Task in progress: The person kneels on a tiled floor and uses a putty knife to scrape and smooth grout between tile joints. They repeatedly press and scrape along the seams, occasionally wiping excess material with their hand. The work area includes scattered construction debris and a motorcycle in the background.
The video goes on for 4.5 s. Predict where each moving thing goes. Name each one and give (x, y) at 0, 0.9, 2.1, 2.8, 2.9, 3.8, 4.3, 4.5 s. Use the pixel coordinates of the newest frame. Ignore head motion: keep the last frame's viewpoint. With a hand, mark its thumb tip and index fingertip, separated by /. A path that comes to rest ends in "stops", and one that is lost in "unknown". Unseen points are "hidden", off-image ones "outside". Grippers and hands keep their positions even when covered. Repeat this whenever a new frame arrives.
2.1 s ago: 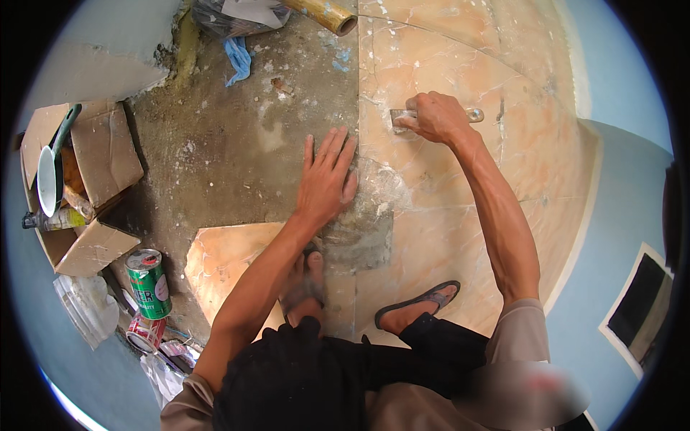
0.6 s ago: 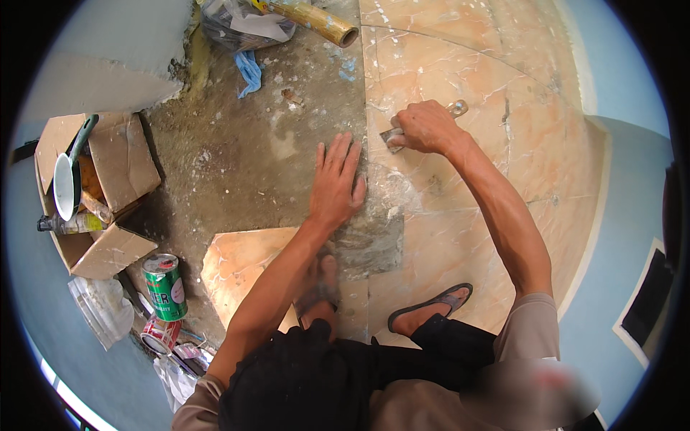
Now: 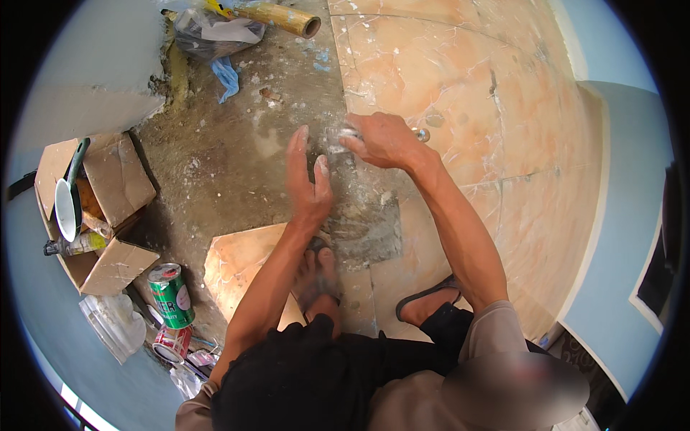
putty knife with paint-spattered wooden handle: (382, 136) (446, 202) (433, 163) (428, 160) (403, 169) (395, 159) (398, 148) (398, 168)
left hand: (323, 159)/(311, 133) (381, 171)/(379, 162) (352, 171)/(354, 143) (344, 169)/(347, 140) (342, 169)/(345, 139) stops
right hand: (343, 145)/(353, 131) (421, 191)/(415, 193) (401, 164)/(400, 168) (390, 164)/(389, 168) (385, 166)/(385, 170) (371, 159)/(373, 161) (375, 161)/(375, 160) (377, 174)/(377, 168)

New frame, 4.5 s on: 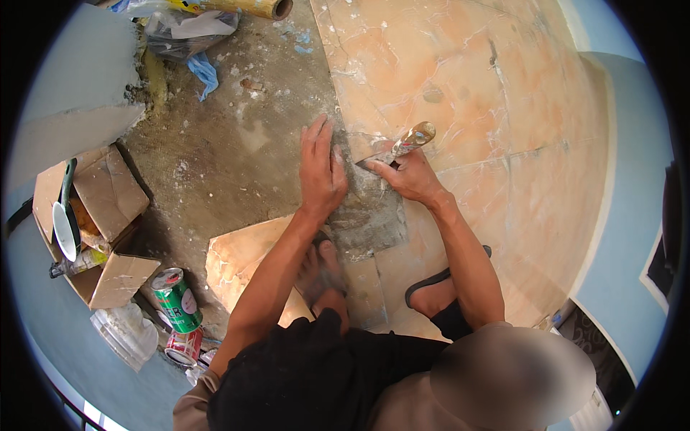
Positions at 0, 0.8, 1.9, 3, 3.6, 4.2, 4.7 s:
putty knife with paint-spattered wooden handle: (398, 150) (445, 140) (448, 156) (445, 144) (421, 168) (431, 169) (421, 163)
right hand: (375, 158)/(375, 152) (402, 156)/(405, 158) (416, 159)/(418, 164) (407, 149)/(408, 154) (392, 152)/(386, 159) (397, 153)/(393, 159) (386, 151)/(381, 159)

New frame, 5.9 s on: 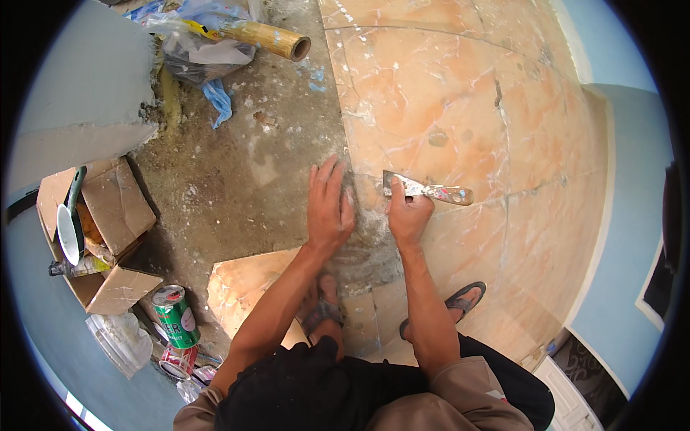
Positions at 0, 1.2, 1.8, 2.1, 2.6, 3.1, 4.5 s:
putty knife with paint-spattered wooden handle: (427, 191) (430, 112) (413, 98) (403, 96) (389, 75) (359, 82) (447, 87)
right hand: (395, 181)/(394, 185) (381, 117)/(383, 130) (375, 103)/(375, 114) (366, 101)/(368, 114) (355, 91)/(358, 102) (344, 100)/(350, 109) (411, 84)/(410, 94)

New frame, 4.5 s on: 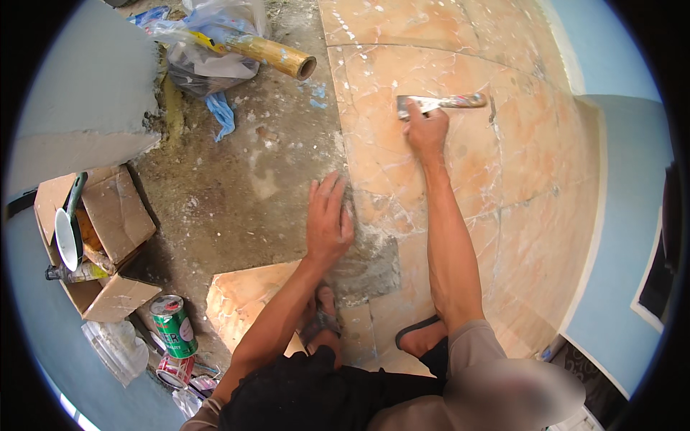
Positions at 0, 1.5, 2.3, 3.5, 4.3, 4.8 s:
putty knife with paint-spattered wooden handle: (440, 103) (442, 102) (435, 130) (503, 133) (458, 98) (487, 100)
right hand: (406, 101)/(404, 110) (395, 95)/(393, 106) (415, 130)/(413, 136) (472, 115)/(466, 122) (439, 96)/(438, 103) (445, 88)/(444, 97)

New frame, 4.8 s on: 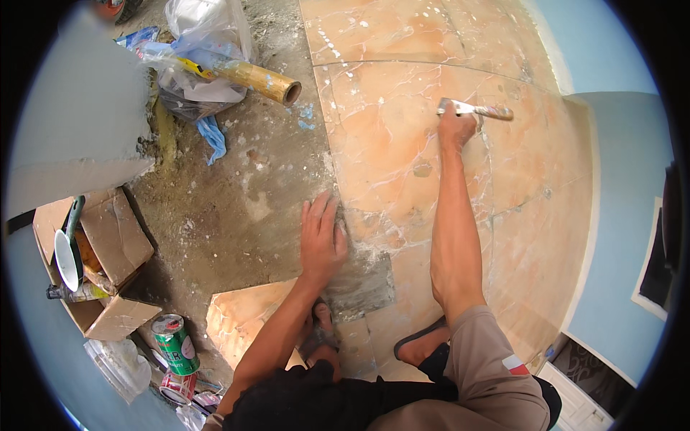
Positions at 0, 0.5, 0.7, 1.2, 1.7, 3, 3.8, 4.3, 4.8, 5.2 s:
putty knife with paint-spattered wooden handle: (474, 110) (429, 100) (454, 106) (446, 90) (431, 87) (397, 58) (362, 59) (351, 178) (350, 172) (359, 176)
left hand: (336, 228)/(333, 201) (333, 229)/(331, 200) (338, 227)/(338, 199) (336, 229)/(336, 200) (338, 228)/(337, 200) (339, 230)/(337, 202) (338, 230)/(337, 202) (339, 227)/(336, 200) (329, 205)/(319, 184) (336, 179)/(340, 167)
right hand: (432, 100)/(432, 109) (408, 103)/(409, 114) (421, 100)/(419, 110) (400, 91)/(400, 102) (383, 91)/(384, 103) (359, 65)/(364, 77) (332, 74)/(339, 86) (349, 157)/(337, 142) (352, 151)/(335, 134) (350, 179)/(354, 148)

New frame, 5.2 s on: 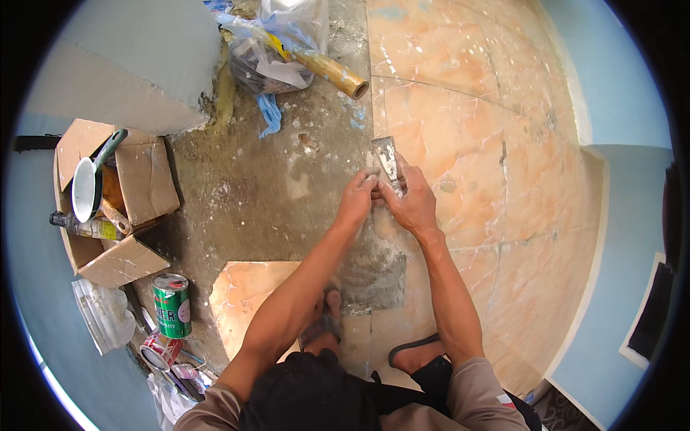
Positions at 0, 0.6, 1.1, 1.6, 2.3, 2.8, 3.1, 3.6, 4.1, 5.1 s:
putty knife with paint-spattered wooden handle: (395, 181) (404, 191) (428, 138) (432, 112) (430, 101) (425, 107) (426, 90) (423, 124) (406, 134) (387, 148)
left hand: (374, 179)/(378, 170) (378, 210)/(379, 184) (383, 217)/(388, 193) (382, 219)/(387, 195) (383, 218)/(389, 195) (379, 219)/(384, 195) (383, 219)/(388, 196) (379, 219)/(383, 196) (380, 218)/(385, 194) (373, 146)/(378, 133)
right hand: (387, 181)/(395, 155) (402, 205)/(402, 175) (429, 145)/(423, 133) (436, 126)/(430, 125) (435, 115)/(427, 112) (430, 117)/(425, 115) (431, 108)/(429, 107) (430, 126)/(427, 125) (405, 138)/(403, 126) (383, 154)/(387, 149)

